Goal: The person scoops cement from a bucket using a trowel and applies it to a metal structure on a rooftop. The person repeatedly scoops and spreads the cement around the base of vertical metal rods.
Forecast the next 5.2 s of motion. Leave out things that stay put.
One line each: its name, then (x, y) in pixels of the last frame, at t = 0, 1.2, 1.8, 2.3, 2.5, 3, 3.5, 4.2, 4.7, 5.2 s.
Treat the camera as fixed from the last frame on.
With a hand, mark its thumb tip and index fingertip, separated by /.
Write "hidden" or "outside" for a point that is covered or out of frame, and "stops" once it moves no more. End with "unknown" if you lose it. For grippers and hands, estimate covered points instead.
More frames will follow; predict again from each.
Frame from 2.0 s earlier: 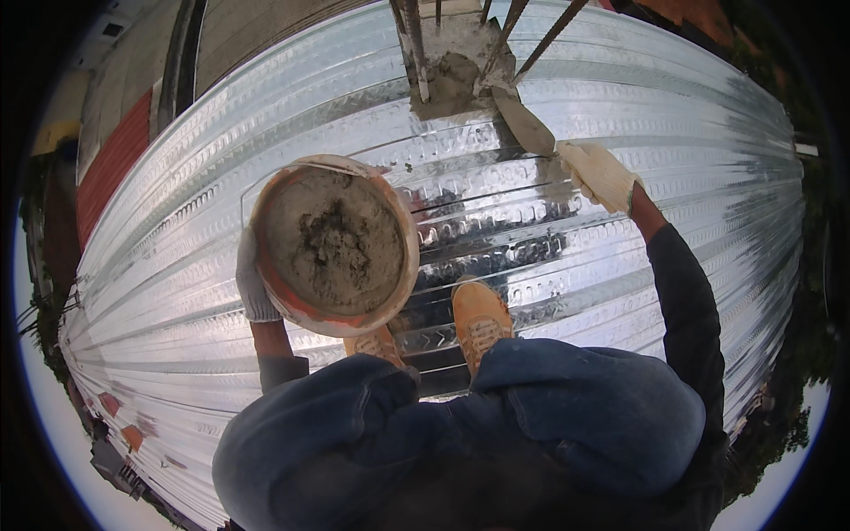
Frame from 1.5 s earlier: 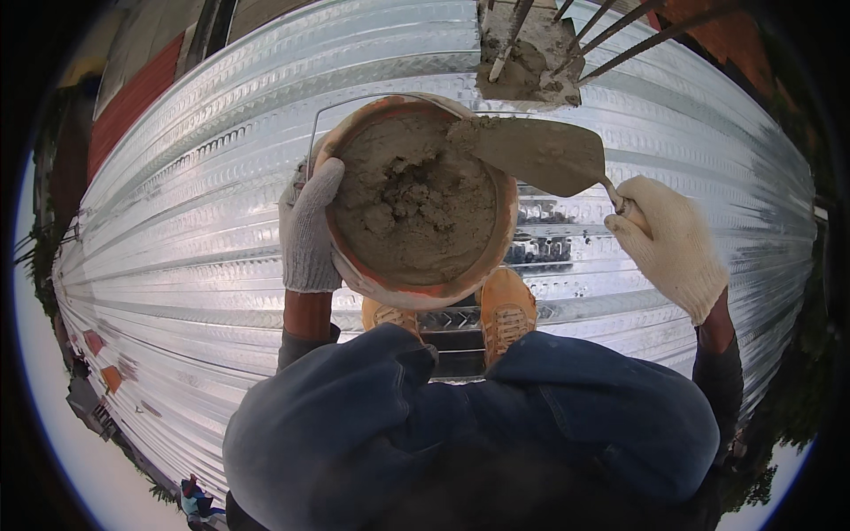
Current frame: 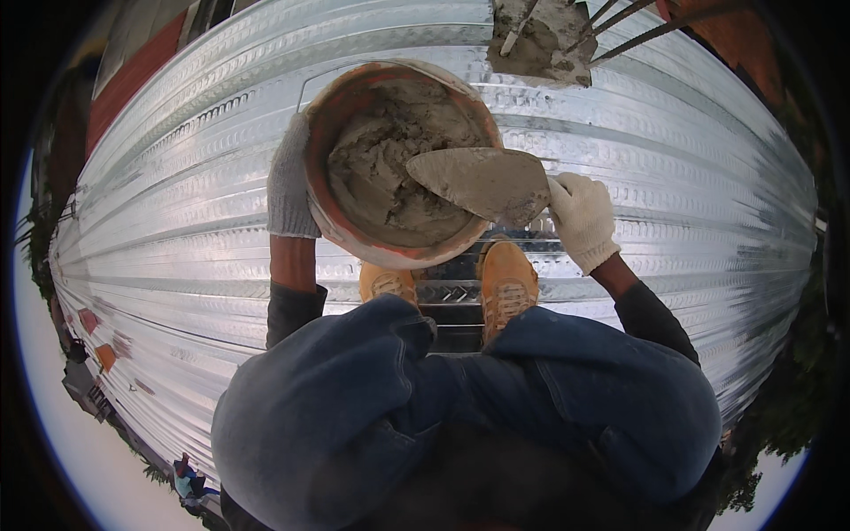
orange bucket of cement: (402, 165) (462, 168) (384, 172) (380, 171) (384, 171) (386, 170) (392, 172) stops
trowel with wooden handle: (502, 187) (504, 239) (620, 155) (612, 90) (611, 97) (565, 86) (542, 75) (560, 76) (564, 63) (555, 54)
left hand: (305, 128)/(319, 114) (397, 111)/(402, 104) (300, 133)/(313, 122) (303, 143)/(312, 122) (312, 146)/(318, 120) (292, 129)/(315, 120) (301, 140)/(315, 127) (310, 145)/(321, 127) stops
right hand: (554, 206)/(550, 184) (555, 287)/(565, 288) (636, 209)/(625, 227) (587, 134)/(593, 137) (593, 146)/(597, 145) (542, 138)/(545, 141) (506, 106)/(505, 114) (553, 133)/(564, 125) (588, 109)/(597, 113) (574, 98)/(580, 103)

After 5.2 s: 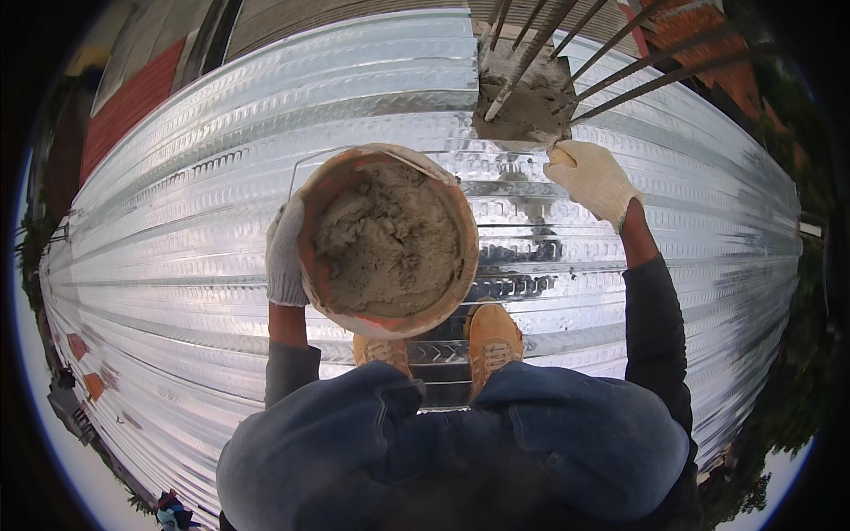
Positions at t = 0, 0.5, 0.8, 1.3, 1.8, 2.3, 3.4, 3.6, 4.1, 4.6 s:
orange bucket of cement: (388, 242) (383, 238) (379, 239) (378, 239) (381, 239) (378, 238) stops
trowel with wooden handle: (539, 119) (530, 132) (538, 142) (592, 178) (567, 157) (572, 141) (524, 137) (518, 141) (520, 134) (522, 154)
left hand: (300, 214)/(309, 195) (309, 213)/(313, 193) (308, 215)/(305, 195) (313, 219)/(306, 194) (330, 215)/(326, 182) (311, 213)/(310, 191) (311, 218)/(302, 192) (304, 218)/(297, 195) (314, 221)/(302, 196) (305, 212)/(306, 190)
right hand: (557, 165)/(562, 167) (526, 170)/(521, 183) (520, 191)/(528, 195) (574, 223)/(576, 227) (552, 198)/(555, 202) (575, 175)/(569, 184) (507, 182)/(514, 188) (509, 184)/(514, 193) (513, 174)/(512, 183) (510, 191)/(508, 197)

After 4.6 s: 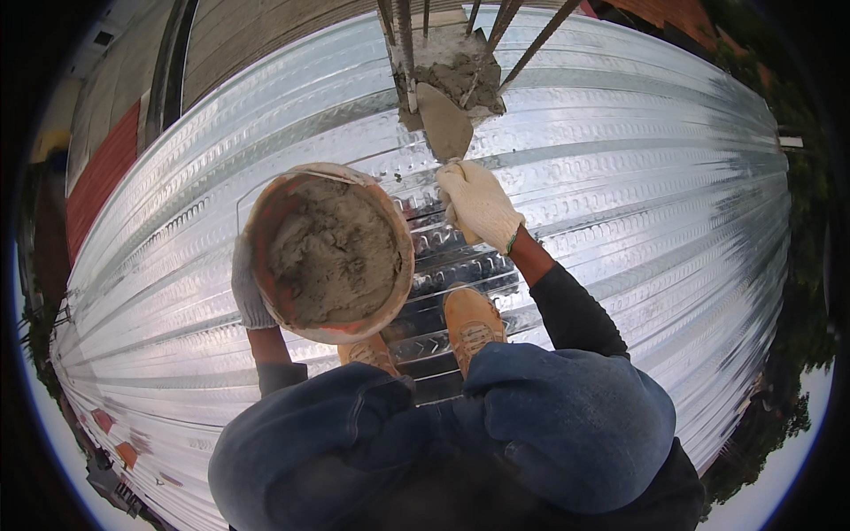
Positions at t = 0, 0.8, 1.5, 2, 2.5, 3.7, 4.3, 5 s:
trowel with wooden handle: (449, 135) (500, 110) (465, 80) (504, 98) (459, 78) (494, 111) (506, 112) (513, 141)
left hand: (262, 244)/(261, 224) (262, 249)/(253, 227) (280, 250)/(259, 225) (272, 253)/(257, 233) (273, 251)/(258, 230) (270, 250)/(257, 230) (256, 250)/(256, 232) (265, 245)/(258, 227)
right hand: (445, 175)/(447, 181) (499, 146)/(499, 157) (488, 116)/(499, 128) (497, 131)/(500, 146) (495, 109)/(502, 121) (483, 157)/(493, 156) (492, 159)/(500, 159) (529, 167)/(511, 172)

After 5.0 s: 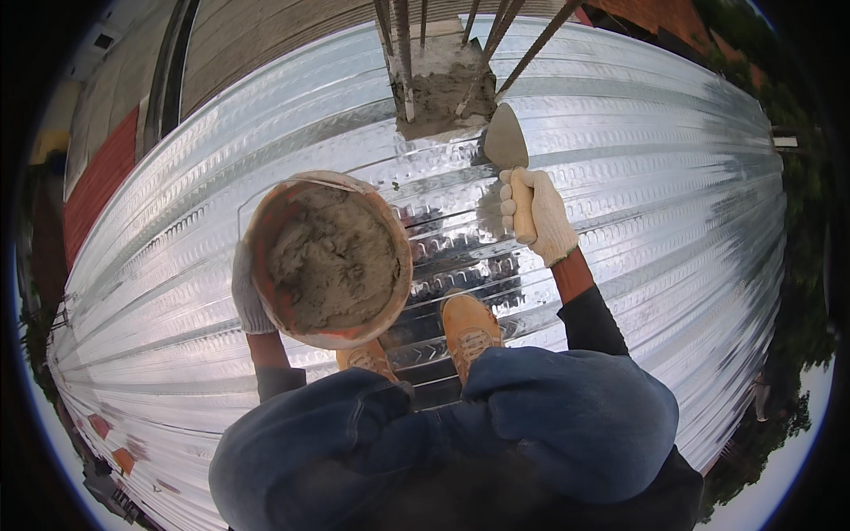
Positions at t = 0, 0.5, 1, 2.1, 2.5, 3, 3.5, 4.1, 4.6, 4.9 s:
trowel with wooden handle: (507, 149) (528, 150) (533, 141) (485, 137) (460, 141) (497, 141) (467, 141) (549, 138) (502, 143) (481, 123)
left hand: (264, 252)/(256, 235) (260, 258)/(252, 239) (263, 258)/(258, 237) (268, 264)/(252, 243) (279, 267)/(256, 242) (269, 264)/(255, 245) (279, 268)/(257, 242) (279, 260)/(264, 233) (265, 258)/(259, 235) (267, 260)/(255, 241)
right hand: (523, 175)/(505, 179) (543, 180)/(540, 196) (560, 147)/(579, 169) (523, 140)/(539, 157) (487, 148)/(494, 174) (527, 142)/(545, 152) (499, 142)/(519, 149) (580, 143)/(591, 156) (526, 156)/(537, 178) (485, 140)/(481, 158)

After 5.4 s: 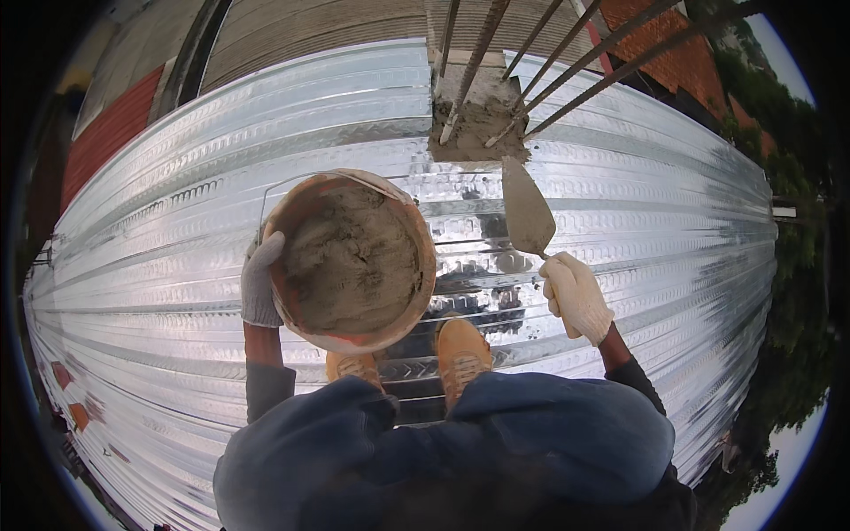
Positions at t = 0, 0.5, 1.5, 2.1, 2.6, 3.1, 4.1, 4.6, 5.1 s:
orange bucket of cement: (349, 260) (394, 265) (400, 263) (369, 259) (352, 260) (343, 268) (337, 273) stops
trowel with wooden handle: (530, 222) (489, 215) (461, 273) (453, 282) (454, 269) (439, 272) (534, 139) (514, 118) (507, 117)
left hand: (275, 233)/(290, 211) (350, 219)/(356, 195) (349, 219)/(357, 197) (289, 217)/(307, 203) (274, 226)/(290, 213) (268, 244)/(283, 230) (256, 226)/(268, 220) stops
right hand: (547, 265)/(546, 278) (522, 267)/(545, 260) (500, 310)/(520, 313) (494, 326)/(502, 340) (496, 317)/(505, 336) (480, 316)/(488, 331) (517, 177)/(517, 185) (510, 154)/(506, 166) (508, 140)/(502, 157)

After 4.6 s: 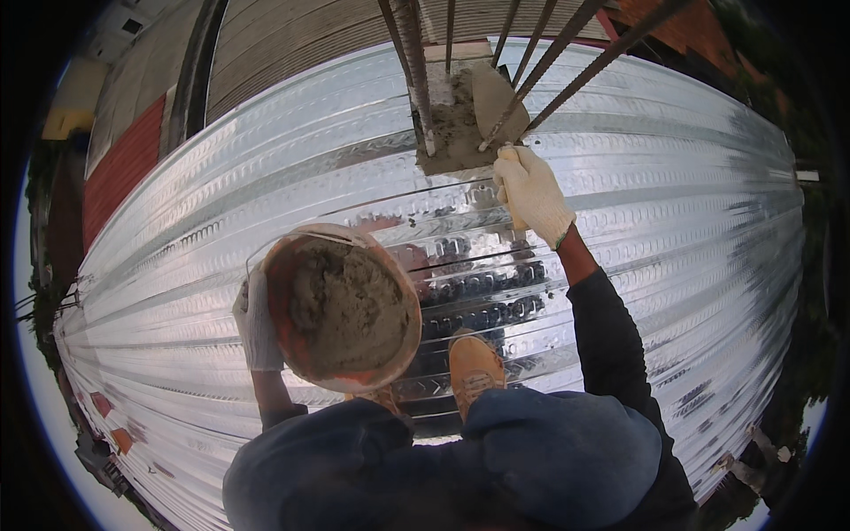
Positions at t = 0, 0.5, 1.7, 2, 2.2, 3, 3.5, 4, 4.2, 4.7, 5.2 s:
orange bucket of cement: (341, 307) (341, 307) (340, 305) (339, 303) (335, 303) (342, 296) (378, 308) (385, 311) (391, 314) (388, 304) (347, 299)
trowel with wooden handle: (501, 117) (495, 116) (505, 144) (523, 135) (512, 135) (562, 166) (466, 250) (426, 349) (450, 320) (426, 348) (447, 290)
left hand: (256, 274)/(267, 266) (256, 275)/(270, 266) (255, 274)/(269, 266) (255, 273)/(270, 265) (254, 274)/(268, 266) (255, 284)/(274, 263) (305, 274)/(326, 248) (314, 268)/(336, 237) (322, 272)/(342, 239) (310, 274)/(328, 243) (265, 276)/(287, 255)
right hand: (501, 160)/(501, 171) (499, 142)/(496, 160) (503, 192)/(509, 178) (519, 180)/(527, 169) (499, 186)/(507, 173) (544, 247)/(562, 218) (508, 301)/(530, 288) (468, 390)/(485, 377) (495, 362)/(523, 351) (460, 386)/(483, 375) (485, 337)/(510, 354)

